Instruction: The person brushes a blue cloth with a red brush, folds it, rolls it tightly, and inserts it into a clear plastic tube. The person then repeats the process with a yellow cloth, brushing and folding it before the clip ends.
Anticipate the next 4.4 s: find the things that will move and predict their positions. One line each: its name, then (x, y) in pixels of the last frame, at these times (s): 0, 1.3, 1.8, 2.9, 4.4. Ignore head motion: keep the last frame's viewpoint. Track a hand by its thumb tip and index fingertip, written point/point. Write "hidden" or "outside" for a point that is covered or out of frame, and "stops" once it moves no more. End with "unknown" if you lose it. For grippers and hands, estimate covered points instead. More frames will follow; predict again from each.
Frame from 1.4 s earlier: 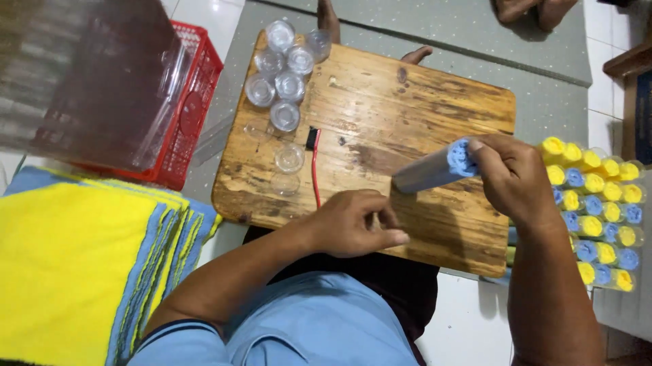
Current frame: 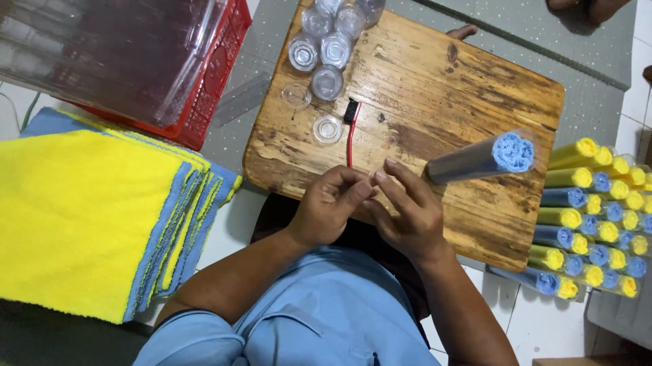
clear plastic tube with rolled blue cloth: (479, 160) (497, 148) (489, 156) (522, 205) (554, 284)
clear round plastic cap: (371, 185) (510, 145) (512, 146) (537, 206) (566, 286)
left hand: (368, 186)/(371, 185) (490, 166)/(507, 118) (484, 156)/(511, 117) (537, 209)/(554, 192) (539, 294)/(551, 279)
right hand: (367, 197)/(375, 175) (498, 167)/(513, 139) (491, 164)/(503, 139) (495, 200)/(549, 180) (537, 291)/(571, 282)

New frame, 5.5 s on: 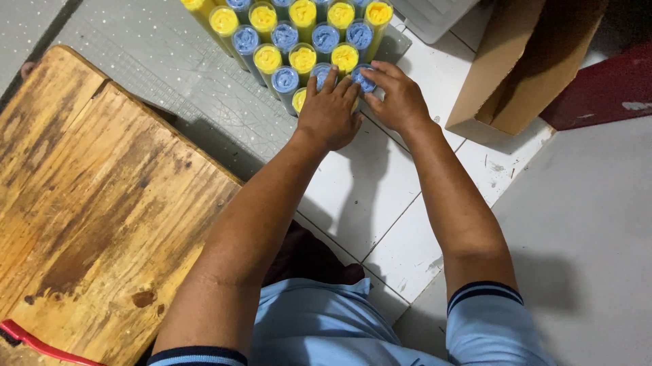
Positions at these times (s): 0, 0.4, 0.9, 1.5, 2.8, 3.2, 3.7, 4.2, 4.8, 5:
clear plastic tube with rolled blue cloth: (363, 80) (362, 79) (362, 77) (382, 77) hidden hidden hidden (264, 122) stops
clear round plastic cap: (364, 77) (363, 75) (364, 73) (378, 75) hidden hidden hidden hidden hidden hidden
yellow microfiber cloth: hidden hidden hidden hidden outside outside outside outside (1, 236) (66, 199)
left hand: (361, 115)/(354, 82) (357, 119)/(354, 84) (360, 123)/(356, 86) (368, 131)/(368, 89) outside outside outside outside outside outside
right hand: (371, 98)/(365, 72) (370, 97)/(362, 72) (370, 93)/(360, 76) (383, 90)/(376, 67) outside outside outside outside outside outside

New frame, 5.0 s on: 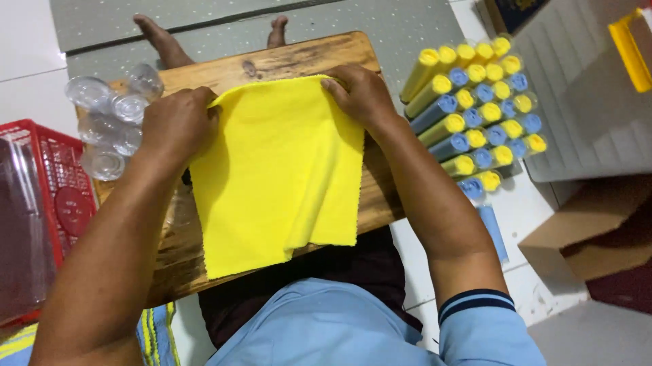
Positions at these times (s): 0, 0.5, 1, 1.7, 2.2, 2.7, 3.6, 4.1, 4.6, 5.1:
yellow microfiber cloth: (278, 173) (288, 169) (288, 165) (302, 154) (313, 144) stops
red brush with black bristles: (186, 228) (186, 228) (186, 228) (186, 228) (186, 228) (186, 228) (194, 234) (198, 238) (235, 232) (301, 211)
left hand: (211, 112)/(206, 104) (227, 129)/(218, 104) (254, 173)/(247, 153) (231, 213)/(225, 200) (216, 221)/(212, 211) (213, 203)/(218, 188) (220, 204)/(215, 200) (176, 251)/(178, 249) (241, 251)/(242, 245) (272, 248)/(261, 230)
right hand: (327, 83)/(327, 75) (323, 108)/(324, 87) (358, 215)/(360, 210) (315, 143)/(316, 121) (294, 125)/(295, 98) (316, 118)/(318, 92) (336, 108)/(339, 84) (336, 105)/(338, 84) (280, 256)/(272, 226) (327, 238)/(307, 224)

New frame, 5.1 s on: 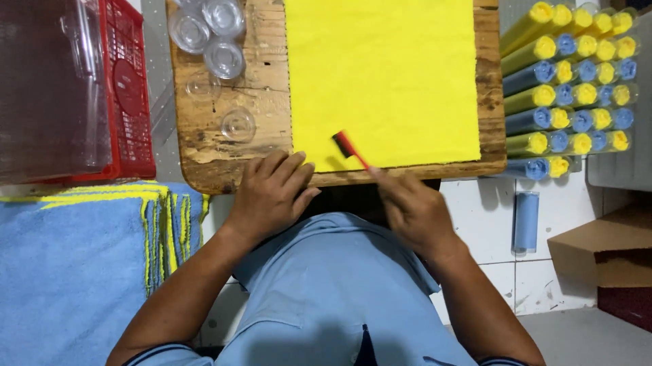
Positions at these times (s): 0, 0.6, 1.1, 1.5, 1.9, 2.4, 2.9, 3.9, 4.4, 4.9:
red brush with black bristles: (359, 157) (465, 170) (318, 169) (448, 158) (347, 152) (458, 146) (324, 148) (324, 140) (500, 127) (335, 130)
left hand: (321, 187)/(313, 166) (311, 180)/(303, 168) (308, 170)/(300, 165) (306, 167)/(297, 161) (307, 174)/(304, 150) (306, 173)/(300, 150) (303, 180)/(302, 149) (303, 179)/(302, 145) (304, 170)/(304, 135) (303, 166)/(300, 140)
right hand: (381, 191)/(365, 170) (478, 204)/(468, 187) (353, 194)/(336, 179) (465, 193)/(454, 171) (381, 183)/(367, 171) (470, 181)/(459, 159) (353, 178)/(339, 158) (355, 169)/(338, 148) (501, 165)/(496, 141) (363, 159)/(350, 143)

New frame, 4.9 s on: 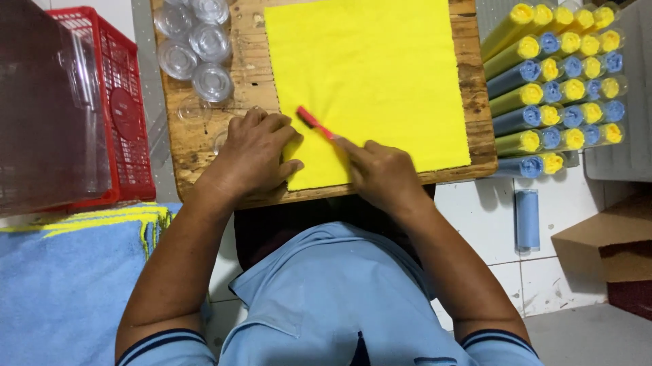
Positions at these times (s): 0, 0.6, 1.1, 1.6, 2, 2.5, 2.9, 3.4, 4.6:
red brush with black bristles: (322, 129) (408, 99) (355, 119) (402, 97) (364, 108) (397, 88) (343, 111) (441, 80) (320, 101)
left hand: (296, 168)/(293, 142) (296, 163)/(293, 132) (293, 145)/(291, 124) (291, 148)/(290, 121) (293, 146)/(288, 119) (292, 150)/(292, 114) (294, 150)/(291, 115) (295, 147)/(292, 112) (291, 126)/(292, 101)
right hand: (354, 157)/(341, 142) (429, 139)/(418, 123) (384, 151)/(372, 138) (426, 136)/(414, 113) (391, 139)/(378, 131) (421, 129)/(409, 105) (369, 139)/(354, 122) (452, 123)/(445, 97) (351, 131)/(334, 115)

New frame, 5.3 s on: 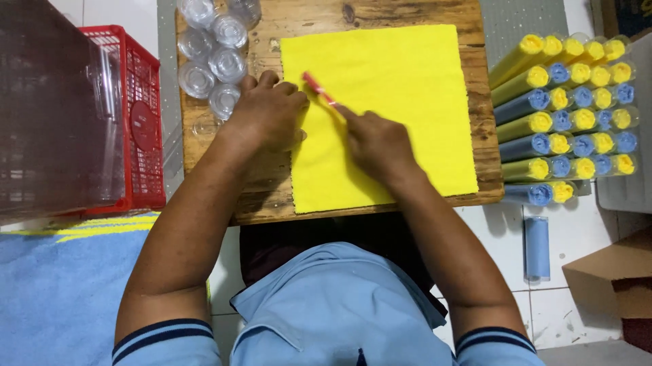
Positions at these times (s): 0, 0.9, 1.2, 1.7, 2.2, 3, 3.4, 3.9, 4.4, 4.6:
red brush with black bristles: (326, 97) (316, 88) (434, 83) (318, 79) (475, 71) (453, 66) (333, 66) (480, 55) (337, 149) (315, 196)
left hand: (301, 136)/(301, 105) (303, 125)/(307, 86) (302, 127)/(302, 89) (300, 131)/(306, 79) (300, 133)/(302, 73) (301, 120)/(302, 68) (301, 123)/(300, 69) (302, 123)/(300, 66) (328, 223)/(317, 196) (319, 240)/(308, 213)
right hand: (355, 128)/(343, 104) (341, 115)/(329, 96) (452, 116)/(439, 93) (344, 107)/(334, 87) (488, 104)/(483, 84) (466, 94)/(457, 80) (361, 94)/(353, 73) (496, 84)/(488, 63) (378, 161)/(364, 151) (353, 192)/(335, 189)

